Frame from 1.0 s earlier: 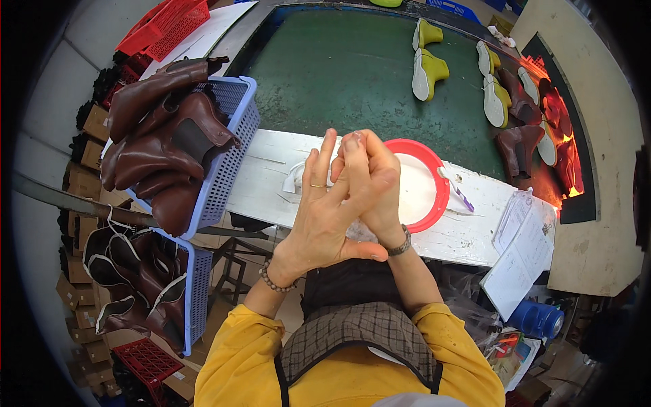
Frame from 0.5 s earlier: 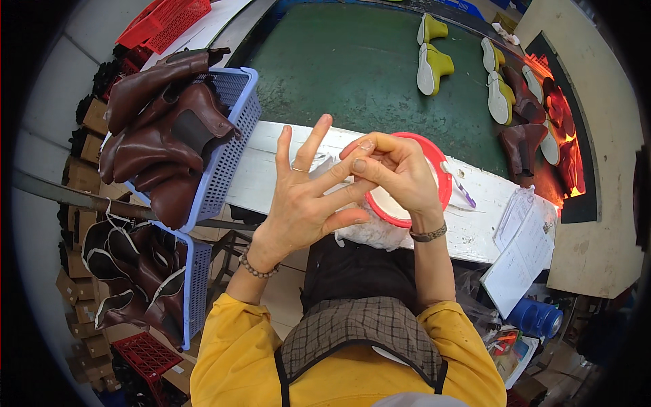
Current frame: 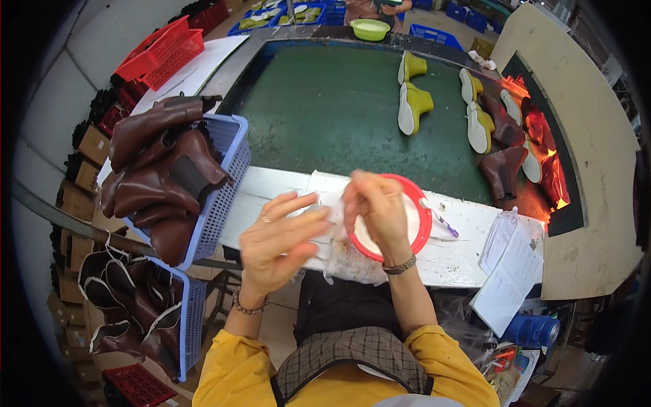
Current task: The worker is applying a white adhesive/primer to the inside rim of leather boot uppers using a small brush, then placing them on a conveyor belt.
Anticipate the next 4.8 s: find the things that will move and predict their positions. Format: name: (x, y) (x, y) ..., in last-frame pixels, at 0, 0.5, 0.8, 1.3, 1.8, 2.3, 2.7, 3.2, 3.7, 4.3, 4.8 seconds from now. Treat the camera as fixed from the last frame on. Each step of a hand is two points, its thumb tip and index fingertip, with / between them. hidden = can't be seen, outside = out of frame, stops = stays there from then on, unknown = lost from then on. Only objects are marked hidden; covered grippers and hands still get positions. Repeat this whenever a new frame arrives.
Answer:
left hand: (329, 250)/(334, 224) (336, 189)/(311, 143) (361, 213)/(346, 164) (253, 159)/(305, 112) (308, 184)/(315, 139) (300, 199)/(308, 147) (274, 221)/(270, 151) (288, 212)/(290, 190) (257, 199)/(255, 226) (231, 166)/(258, 121) (122, 134)/(109, 120)
right hand: (357, 175)/(341, 196) (322, 163)/(323, 120) (349, 137)/(324, 120) (306, 223)/(308, 193) (319, 193)/(334, 158) (322, 192)/(325, 172) (338, 193)/(331, 193) (349, 201)/(356, 202) (322, 239)/(322, 255) (321, 272)/(309, 253) (442, 231)/(444, 214)

